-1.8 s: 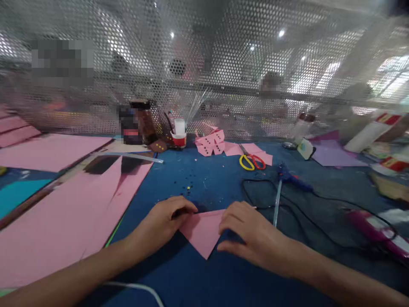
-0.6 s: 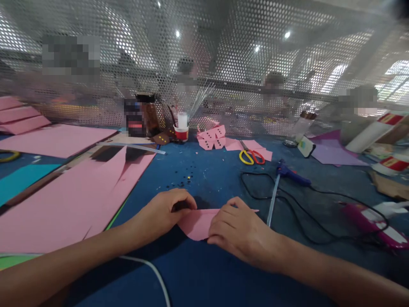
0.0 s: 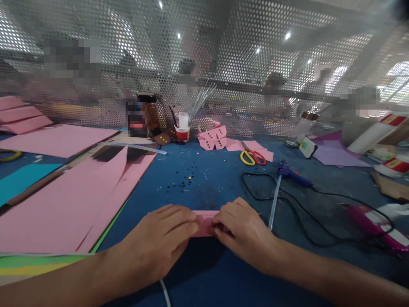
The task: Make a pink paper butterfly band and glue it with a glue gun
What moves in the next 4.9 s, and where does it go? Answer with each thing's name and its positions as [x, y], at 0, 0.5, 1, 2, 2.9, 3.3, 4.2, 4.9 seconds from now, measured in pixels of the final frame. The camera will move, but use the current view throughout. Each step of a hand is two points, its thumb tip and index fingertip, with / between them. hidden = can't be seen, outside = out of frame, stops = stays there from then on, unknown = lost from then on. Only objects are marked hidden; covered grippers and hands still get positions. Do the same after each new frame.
left hand: [189, 232]/[202, 231] [192, 250]/[204, 239] [196, 250]/[207, 238] [194, 250]/[206, 237] [191, 251]/[207, 238] [192, 250]/[206, 239] [193, 245]/[202, 243] [185, 248]/[196, 247]
right hand: [214, 226]/[216, 228] [213, 238]/[213, 232] [214, 234]/[216, 232] [213, 239]/[215, 239] [218, 246]/[217, 243] [224, 249]/[228, 245] [225, 251]/[227, 244] [228, 253]/[233, 248]

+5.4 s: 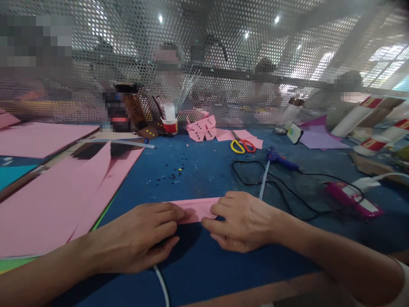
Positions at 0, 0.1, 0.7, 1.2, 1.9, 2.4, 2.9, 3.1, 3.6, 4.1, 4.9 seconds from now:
folded pink paper: [198, 210] [198, 209] [199, 210] [198, 210] [195, 207] [177, 182] [177, 176] [176, 175] [172, 172] [163, 163] [169, 174]
scissors with yellow and red handles: [240, 142] [240, 142] [240, 142] [240, 142] [240, 142] [240, 142] [242, 141] [242, 140] [252, 140] [227, 192] [217, 202]
left hand: [174, 237]/[186, 234] [174, 237]/[187, 234] [180, 238]/[196, 229] [176, 235]/[187, 234] [179, 202]/[185, 201] [165, 182]/[165, 185] [164, 181]/[169, 177] [163, 179]/[167, 177] [160, 175]/[164, 175] [150, 172]/[158, 170] [166, 184]/[164, 179]
right hand: [215, 237]/[211, 226] [213, 239]/[207, 226] [213, 236]/[216, 227] [217, 220]/[222, 218] [215, 194]/[216, 194] [246, 136]/[247, 135] unknown

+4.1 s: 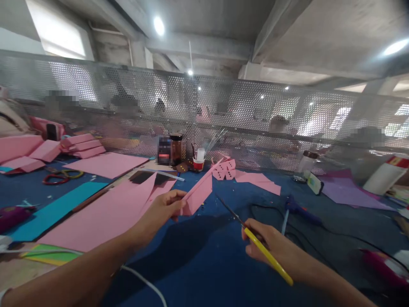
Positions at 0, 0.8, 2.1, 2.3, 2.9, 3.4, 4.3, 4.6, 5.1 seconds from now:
folded pink paper: [197, 195] [202, 205] [200, 209] stops
scissors with yellow and red handles: [246, 230] [236, 240] [232, 243] stops
left hand: [188, 201]/[192, 200] [200, 213]/[196, 209] [198, 217]/[196, 218] stops
right hand: [249, 250]/[249, 245] [244, 262]/[247, 258] [244, 268]/[240, 267] [245, 267]/[240, 266] [245, 266]/[240, 266] [245, 267]/[239, 267] [247, 270]/[239, 269] stops

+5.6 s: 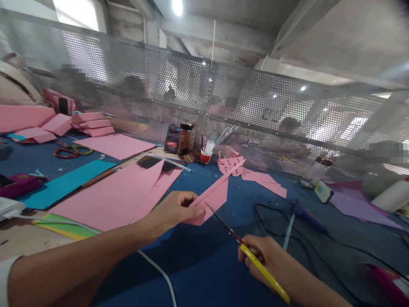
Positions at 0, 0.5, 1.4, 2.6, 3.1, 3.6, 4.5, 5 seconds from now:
folded pink paper: [208, 202] [209, 201] [208, 202] [205, 199] [208, 203] [226, 222] [218, 237] [217, 235]
scissors with yellow and red handles: [242, 244] [241, 243] [241, 243] [268, 189] [262, 186] stops
left hand: [207, 210]/[204, 211] [207, 210]/[204, 212] [208, 211]/[204, 212] [206, 208]/[202, 209] [205, 213]/[204, 213] [224, 234]/[223, 229] [223, 239]/[218, 240] [222, 238]/[218, 238]
right hand: [251, 267]/[243, 265] [251, 268]/[243, 265] [249, 263]/[243, 266] [265, 186]/[272, 187] [258, 180]/[260, 182] [240, 240]/[234, 236] [234, 245]/[230, 244] [231, 245]/[230, 246]

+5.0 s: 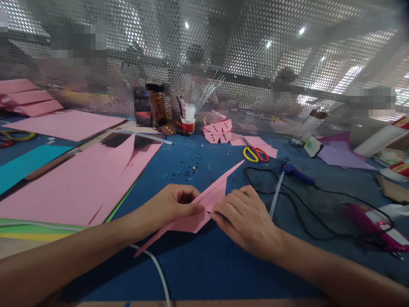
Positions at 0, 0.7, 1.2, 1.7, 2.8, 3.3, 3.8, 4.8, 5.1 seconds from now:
left hand: [206, 209]/[203, 209] [209, 206]/[204, 207] [202, 205]/[204, 197] [198, 214]/[201, 221] [199, 211]/[204, 215] [203, 209]/[205, 212] stops

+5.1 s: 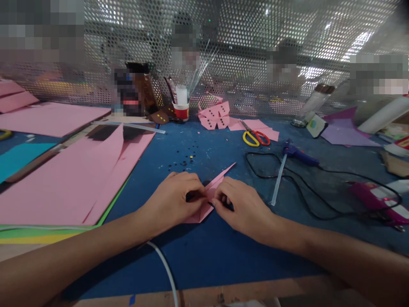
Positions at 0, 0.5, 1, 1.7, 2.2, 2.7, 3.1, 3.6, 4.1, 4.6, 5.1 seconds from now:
folded pink paper: [205, 202] [206, 202] [205, 202] [205, 203] [204, 202] [206, 201] [206, 200] [207, 201] [204, 201] [202, 188] [205, 199]
left hand: [204, 197]/[205, 199] [204, 197]/[204, 199] [205, 196]/[205, 196] [202, 196]/[205, 196] [200, 198]/[204, 196] [199, 198]/[204, 197] [199, 197]/[204, 198] [200, 200]/[205, 197] [205, 197]/[206, 188] [203, 185]/[197, 181] [214, 201]/[211, 199]
right hand: [217, 200]/[220, 204] [217, 199]/[221, 203] [218, 199]/[219, 200] [218, 205]/[210, 203] [220, 206]/[211, 204] [225, 211]/[216, 207] [226, 215]/[219, 210] [230, 187]/[218, 183] [227, 179]/[222, 178] [217, 192]/[218, 189] [218, 193]/[220, 194]

